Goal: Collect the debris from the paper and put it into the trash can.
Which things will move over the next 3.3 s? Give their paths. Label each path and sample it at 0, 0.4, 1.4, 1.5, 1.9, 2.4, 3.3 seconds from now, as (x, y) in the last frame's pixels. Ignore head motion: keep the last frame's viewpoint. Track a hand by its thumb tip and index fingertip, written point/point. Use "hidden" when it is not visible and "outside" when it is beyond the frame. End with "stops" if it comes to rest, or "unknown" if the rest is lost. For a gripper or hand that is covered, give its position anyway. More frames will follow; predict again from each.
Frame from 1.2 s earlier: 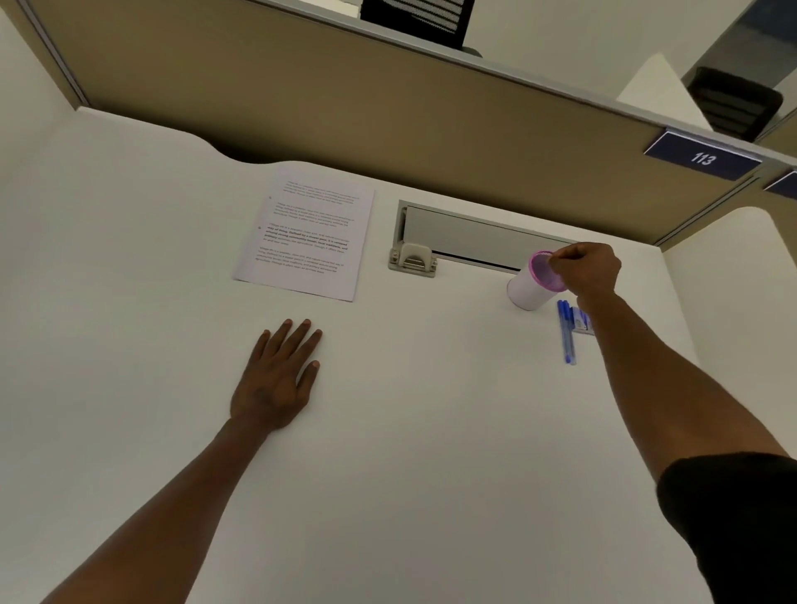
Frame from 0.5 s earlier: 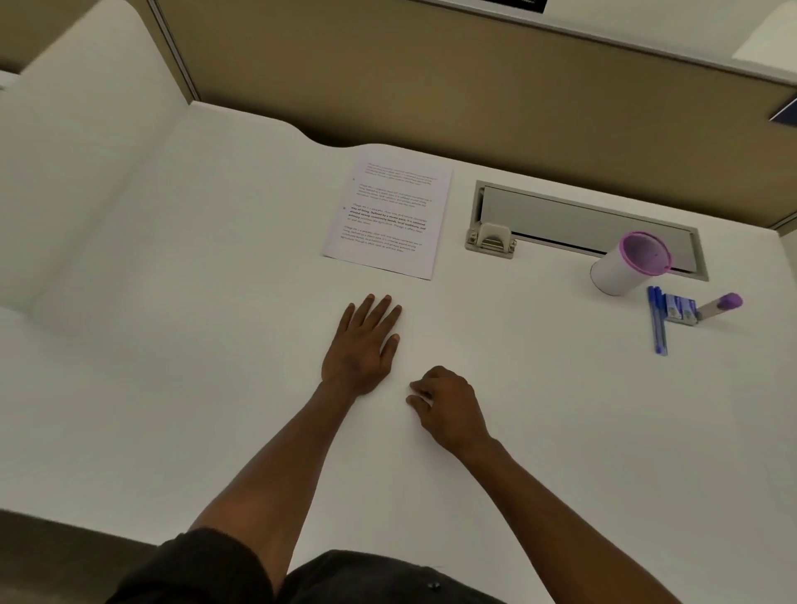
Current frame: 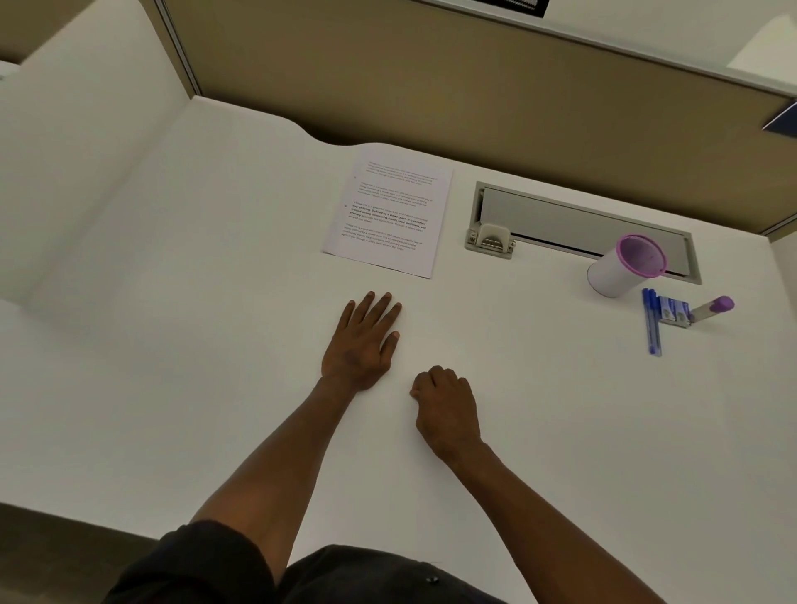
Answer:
tiny white paper scraps: hidden (460, 367) (466, 374) (466, 375) (469, 377) (521, 366) (660, 244)
left hand: (392, 333)/(394, 302) (392, 333)/(395, 304) (393, 333)/(395, 303) (392, 333)/(394, 303) (393, 333)/(395, 304) (395, 335)/(397, 304) (443, 373)/(415, 323)
right hand: (426, 396)/(422, 398) (461, 369)/(456, 377) (437, 387)/(432, 387) (439, 386)/(434, 388) (473, 381)/(466, 388) (516, 372)/(519, 373) (664, 246)/(662, 247)

